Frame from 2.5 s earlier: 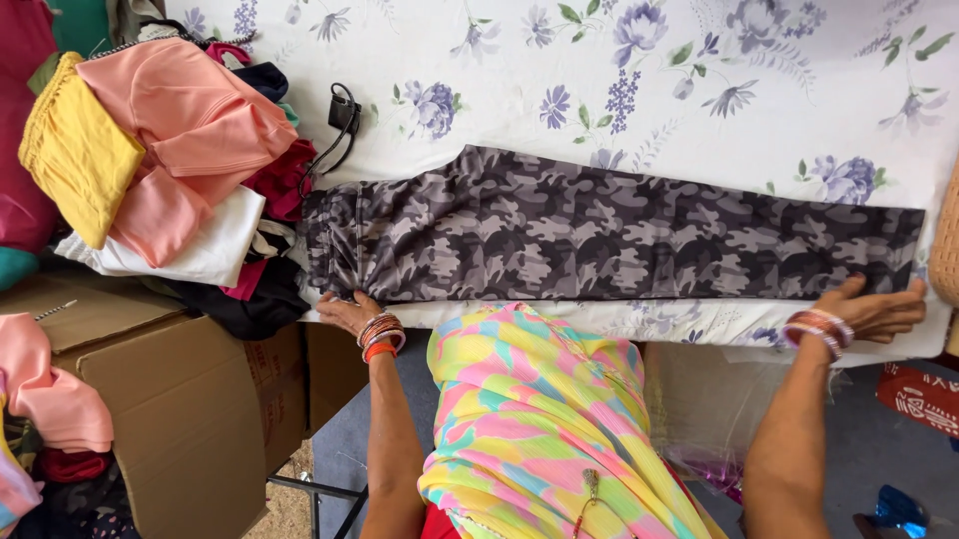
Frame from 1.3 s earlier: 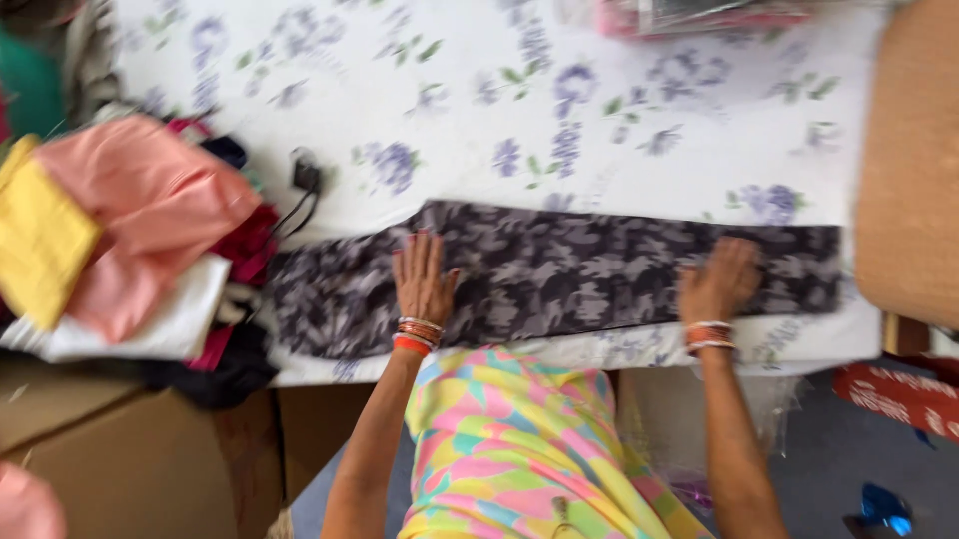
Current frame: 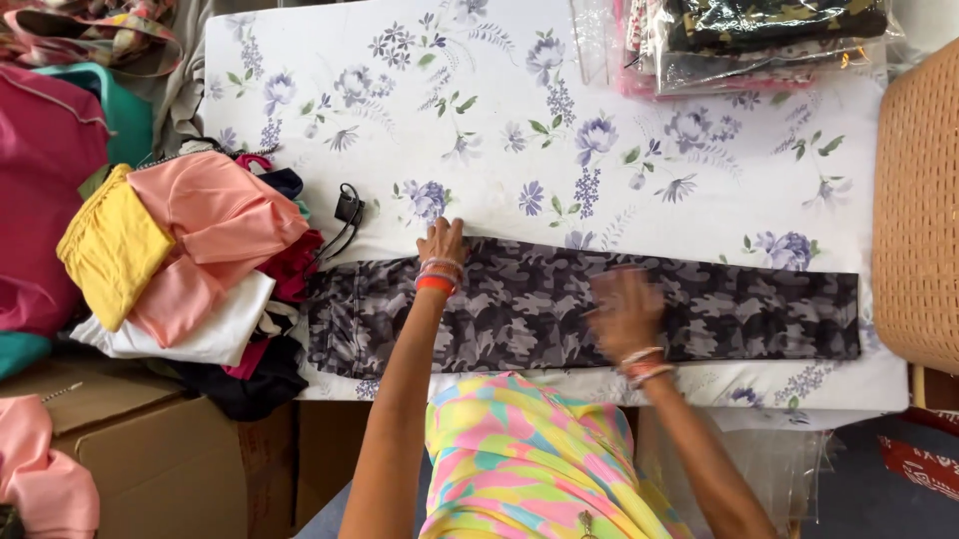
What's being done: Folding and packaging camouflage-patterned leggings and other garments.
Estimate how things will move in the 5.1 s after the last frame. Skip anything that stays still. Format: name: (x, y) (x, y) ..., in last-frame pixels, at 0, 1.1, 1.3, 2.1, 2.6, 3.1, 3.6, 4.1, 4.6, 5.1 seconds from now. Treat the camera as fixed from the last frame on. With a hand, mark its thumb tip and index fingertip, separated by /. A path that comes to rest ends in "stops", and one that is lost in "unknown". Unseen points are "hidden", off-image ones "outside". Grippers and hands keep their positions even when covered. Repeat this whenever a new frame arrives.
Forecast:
grey camouflage leggings: (569, 307) (580, 313) (577, 316) (577, 316) (577, 316) (577, 314) (558, 301) (489, 297) stops
left hand: (463, 246)/(457, 221) (466, 291)/(471, 278) (484, 283)/(476, 263) (521, 287)/(513, 245) (543, 314)/(536, 268) (537, 308)/(519, 263) (517, 293)/(516, 278) (471, 295)/(468, 289) (453, 291)/(433, 268) (480, 319)/(460, 276)
right hand: (597, 315)/(601, 281) (510, 314)/(504, 271) (499, 318)/(497, 276) (815, 297)/(857, 276) (808, 313)/(848, 291) (826, 307)/(887, 310) (736, 276)/(755, 273) (470, 356)/(465, 333) (611, 315)/(637, 285) (631, 301)/(663, 285)

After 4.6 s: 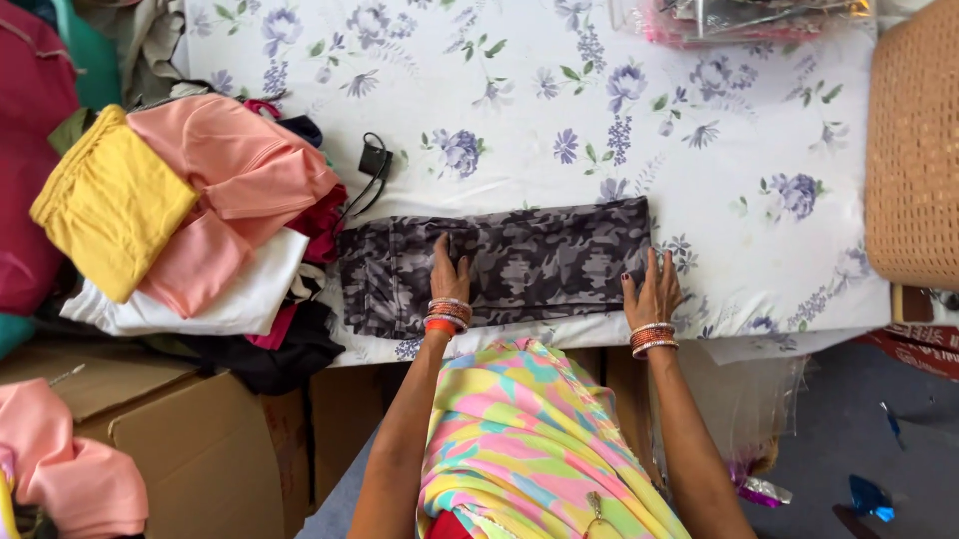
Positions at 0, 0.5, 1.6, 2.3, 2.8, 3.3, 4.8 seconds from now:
grey camouflage leggings: (498, 269) (500, 263) (537, 280) (577, 271) (551, 273) (544, 260) (534, 270)
left hand: (466, 256)/(445, 231) (497, 284)/(481, 238) (577, 273)/(549, 244) (618, 312)/(626, 290) (587, 358)/(598, 351) (513, 301)/(518, 293) (393, 169)/(359, 165)
right hand: (623, 278)/(651, 247) (641, 265)/(671, 249) (683, 253)/(681, 246) (654, 242)/(658, 223) (497, 263)/(511, 239) (518, 300)/(516, 277) (564, 241)/(572, 207)

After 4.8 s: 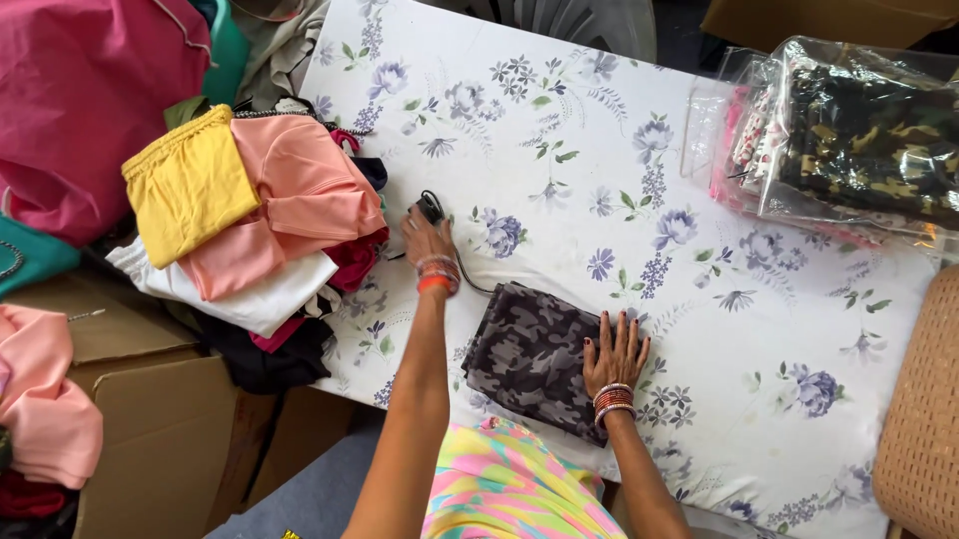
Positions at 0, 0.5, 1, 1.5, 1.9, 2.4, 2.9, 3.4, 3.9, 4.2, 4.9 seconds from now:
black hang tag on a cord: (429, 211) (424, 220) (535, 322) (532, 360) (529, 374) (531, 357) (562, 328) (533, 339) (556, 333) stops
left hand: (449, 224)/(419, 211) (420, 225)/(414, 224) (518, 320)/(519, 309) (529, 344)/(538, 340) (527, 361)/(534, 359) (527, 343)/(524, 312) (531, 333)/(532, 323) (499, 327)/(498, 314) (537, 360)/(542, 319) (540, 360)/(547, 319) (550, 344)/(555, 306)
right hand: (589, 340)/(606, 310) (594, 340)/(611, 311) (565, 340)/(593, 295) (528, 382)/(540, 369) (531, 383)/(549, 358) (526, 387)/(543, 346) (579, 345)/(583, 317) (524, 370)/(541, 336) (529, 369)/(557, 334) (549, 389)/(571, 357) outside

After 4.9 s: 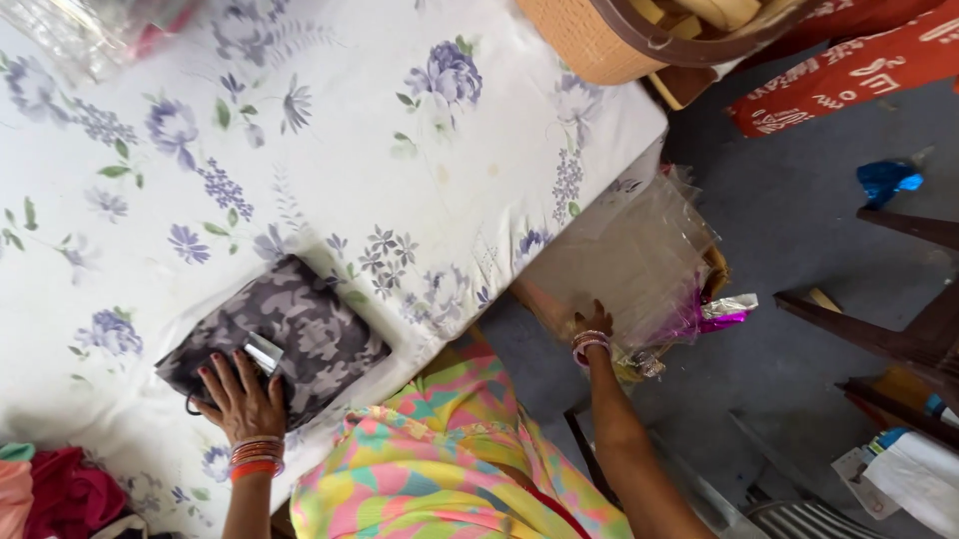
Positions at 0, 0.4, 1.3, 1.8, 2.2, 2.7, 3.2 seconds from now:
clear plastic bag: hidden hidden (603, 273) (620, 298) (625, 377) (242, 421) (147, 407)
left hand: (276, 377)/(236, 353) (260, 386)/(219, 365) (278, 388)/(237, 366) (282, 383)/(242, 361) (317, 391)/(267, 357) (342, 493)/(195, 461) (180, 408)/(199, 385)
right hand: (579, 312)/(601, 297) (594, 281)/(628, 255) (615, 297)/(624, 272) (639, 295)/(646, 278) (641, 336)/(614, 327) (226, 341)/(197, 334) (249, 380)/(229, 397)

